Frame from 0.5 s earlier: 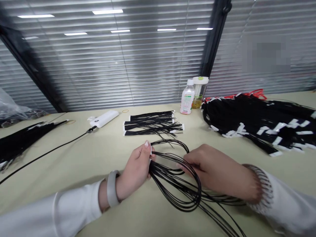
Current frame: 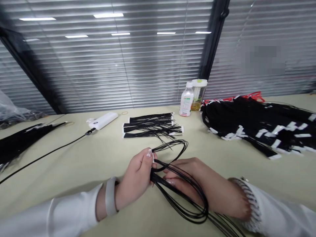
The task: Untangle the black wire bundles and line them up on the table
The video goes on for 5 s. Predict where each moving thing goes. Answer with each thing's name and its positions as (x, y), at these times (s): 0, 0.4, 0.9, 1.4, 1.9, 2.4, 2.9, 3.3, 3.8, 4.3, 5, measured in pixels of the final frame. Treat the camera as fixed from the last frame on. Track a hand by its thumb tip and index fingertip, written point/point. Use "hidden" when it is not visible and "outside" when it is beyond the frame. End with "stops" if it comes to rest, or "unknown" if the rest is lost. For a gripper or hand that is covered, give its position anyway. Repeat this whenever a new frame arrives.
looped black wire bundle with white connectors: (177, 183) (177, 186) (177, 187) (177, 181) (177, 184) (178, 191) (178, 192) (178, 193) (178, 195) (178, 195) (175, 186)
left hand: (152, 149)/(156, 162) (156, 152)/(158, 166) (157, 151)/(159, 165) (153, 146)/(157, 161) (154, 148)/(158, 163) (157, 153)/(160, 170) (156, 153)/(159, 169) (157, 153)/(159, 169) (162, 156)/(162, 174) (162, 156)/(164, 172) (154, 147)/(156, 164)
right hand: (170, 179)/(182, 190) (174, 179)/(173, 189) (172, 179)/(175, 186) (199, 132)/(194, 118) (181, 156)/(181, 162) (177, 159)/(181, 169) (181, 162)/(178, 169) (180, 165)/(175, 170) (179, 163)/(175, 171) (175, 166)/(176, 175) (181, 169)/(191, 181)

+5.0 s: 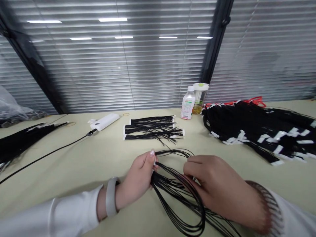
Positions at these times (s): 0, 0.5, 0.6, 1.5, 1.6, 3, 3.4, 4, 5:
looped black wire bundle with white connectors: (177, 190) (177, 185) (178, 187) (179, 189) (179, 190) (179, 189) (179, 193) (179, 195) (182, 201)
left hand: (156, 149)/(158, 166) (153, 151)/(157, 165) (154, 153)/(157, 167) (157, 156)/(158, 171) (158, 157)/(159, 171) (158, 151)/(159, 168) (159, 155)/(160, 171) (158, 156)/(159, 175) (165, 165)/(163, 183)
right hand: (183, 173)/(193, 185) (177, 182)/(187, 194) (173, 182)/(183, 192) (171, 184)/(170, 187) (170, 187)/(171, 190) (221, 124)/(213, 117) (181, 166)/(180, 173) (182, 167)/(189, 180) (177, 170)/(182, 182)

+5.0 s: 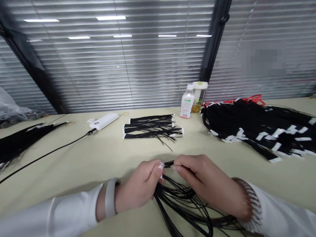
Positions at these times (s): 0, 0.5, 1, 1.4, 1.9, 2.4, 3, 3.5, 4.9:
looped black wire bundle with white connectors: (180, 198) (178, 192) (175, 177) (175, 180) (176, 181) (179, 187) (174, 175) (179, 189) (181, 198)
left hand: (164, 163)/(162, 181) (161, 157)/(159, 175) (150, 145)/(152, 161) (149, 145)/(153, 160) (150, 150)/(155, 163) (154, 155)/(158, 168) (152, 144)/(154, 159) (157, 153)/(159, 168) (165, 160)/(164, 177)
right hand: (176, 168)/(180, 180) (180, 166)/(177, 157) (198, 171)/(211, 183) (200, 183)/(196, 201) (180, 179)/(182, 190) (173, 180)/(176, 191) (206, 151)/(205, 156) (187, 156)/(179, 152) (180, 168)/(178, 177)

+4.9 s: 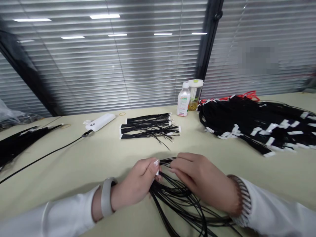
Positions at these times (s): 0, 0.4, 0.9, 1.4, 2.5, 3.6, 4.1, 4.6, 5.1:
looped black wire bundle with white connectors: (176, 196) (172, 180) (173, 185) (174, 185) (174, 188) (174, 190) (174, 195) (173, 198) (172, 187)
left hand: (160, 159)/(160, 176) (147, 145)/(151, 160) (151, 149)/(155, 163) (154, 149)/(154, 166) (152, 153)/(157, 168) (154, 156)/(157, 173) (155, 154)/(156, 174) (158, 154)/(155, 175) (150, 150)/(153, 167)
right hand: (175, 167)/(174, 176) (184, 168)/(198, 180) (170, 179)/(178, 188) (177, 169)/(180, 178) (175, 163)/(180, 175) (174, 163)/(182, 175) (181, 166)/(176, 172) (179, 179)/(179, 183) (183, 164)/(178, 165)

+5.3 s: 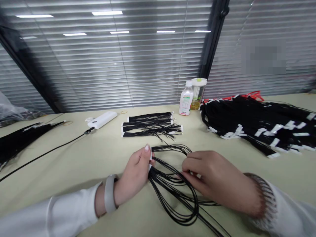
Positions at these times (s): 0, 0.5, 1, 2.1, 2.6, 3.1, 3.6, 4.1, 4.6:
looped black wire bundle with white connectors: (174, 183) (176, 184) (177, 182) (177, 190) (177, 191) (177, 194) (177, 190) (175, 185) (176, 187)
left hand: (149, 145)/(153, 161) (150, 148)/(154, 163) (151, 150)/(155, 162) (155, 150)/(157, 169) (153, 149)/(157, 169) (156, 151)/(157, 170) (157, 150)/(157, 169) (153, 146)/(155, 163) (155, 149)/(157, 165)
right hand: (183, 170)/(192, 180) (172, 181)/(179, 190) (170, 180)/(172, 189) (185, 158)/(177, 158) (182, 165)/(181, 174) (183, 166)/(181, 173) (181, 165)/(181, 168) (174, 182)/(189, 193) (168, 185)/(171, 187)

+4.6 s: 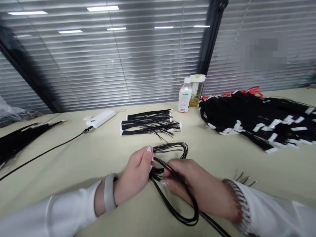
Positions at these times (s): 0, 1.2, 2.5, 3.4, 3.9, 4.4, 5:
looped black wire bundle with white connectors: (174, 183) (174, 174) (178, 188) (178, 191) (168, 177) (170, 170) (176, 178)
left hand: (153, 146)/(155, 162) (150, 143)/(153, 159) (156, 153)/(157, 171) (159, 158)/(158, 174) (148, 144)/(149, 161) (141, 142)/(146, 157) (146, 149)/(152, 162)
right hand: (166, 182)/(169, 184) (196, 133)/(189, 126) (176, 162)/(188, 174) (171, 164)/(178, 177) (179, 168)/(174, 156) (172, 174)/(179, 186) (170, 183)/(176, 194)

